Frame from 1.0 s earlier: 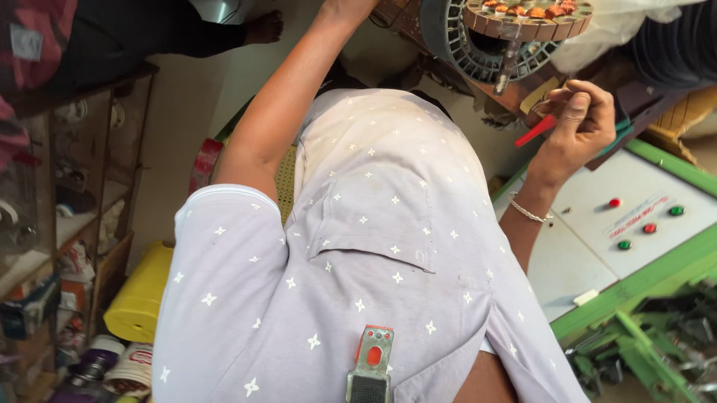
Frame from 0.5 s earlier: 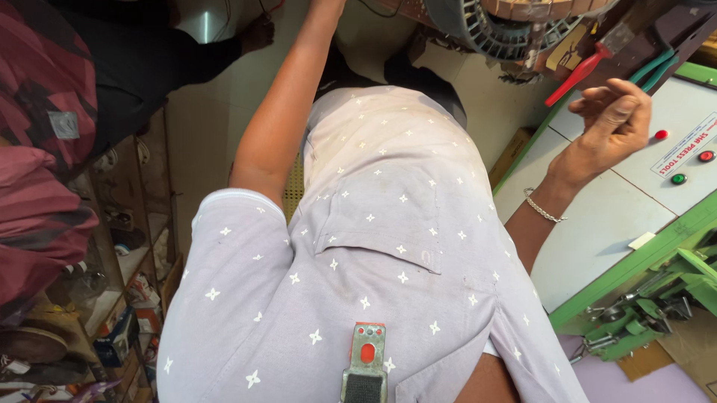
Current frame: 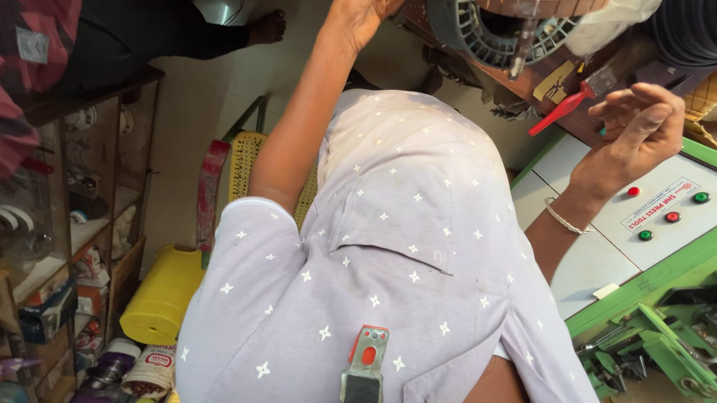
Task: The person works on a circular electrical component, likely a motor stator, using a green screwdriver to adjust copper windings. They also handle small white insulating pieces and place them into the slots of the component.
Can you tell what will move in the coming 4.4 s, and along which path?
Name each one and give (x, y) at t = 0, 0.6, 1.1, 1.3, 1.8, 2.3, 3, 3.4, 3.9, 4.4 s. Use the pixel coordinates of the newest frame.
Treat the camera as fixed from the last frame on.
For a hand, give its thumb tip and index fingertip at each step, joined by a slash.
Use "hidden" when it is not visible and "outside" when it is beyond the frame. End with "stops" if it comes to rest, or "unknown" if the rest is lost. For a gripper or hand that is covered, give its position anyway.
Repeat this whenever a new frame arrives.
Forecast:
small white insulating piece: hidden (478, 68) (504, 76) (516, 72) (531, 54) (532, 62) (511, 69) (510, 63) (519, 73) hidden
left hand: outside (469, 62)/(468, 53) (498, 78)/(498, 68) (507, 71)/(510, 62) (524, 65)/(527, 43) (523, 61)/(537, 46) (508, 71)/(508, 65) (509, 68)/(506, 63) (516, 79)/(512, 69) (508, 80)/(510, 65)
right hand: (659, 104)/(630, 89) (477, 72)/(489, 56) (510, 71)/(523, 78) (518, 71)/(535, 65) (541, 54)/(530, 46) (530, 60)/(540, 50) (503, 66)/(523, 60) (516, 65)/(517, 57) (508, 82)/(523, 64) (493, 82)/(489, 76)

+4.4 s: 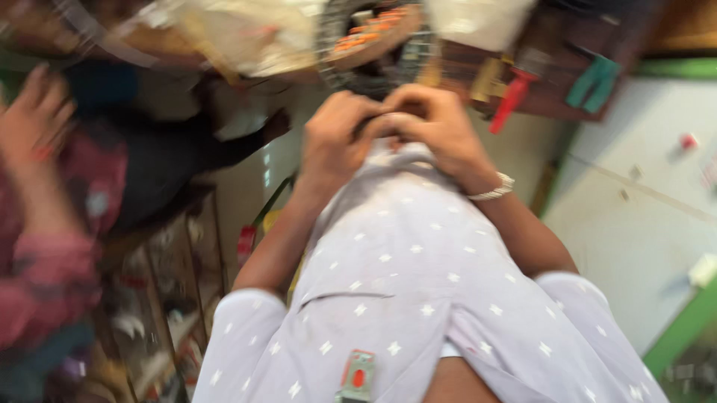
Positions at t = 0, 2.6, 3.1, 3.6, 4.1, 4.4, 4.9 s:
round motor stator with copper windings and shaft: (376, 37) (399, 55) (399, 60) (395, 51) (400, 36) (396, 29) (412, 44)
right hand: (392, 121)/(388, 116) (434, 24)/(447, 37) (439, 48)/(419, 45) (429, 49)/(406, 41) (426, 59)/(406, 46) (421, 54)/(404, 40) (421, 76)/(444, 11)

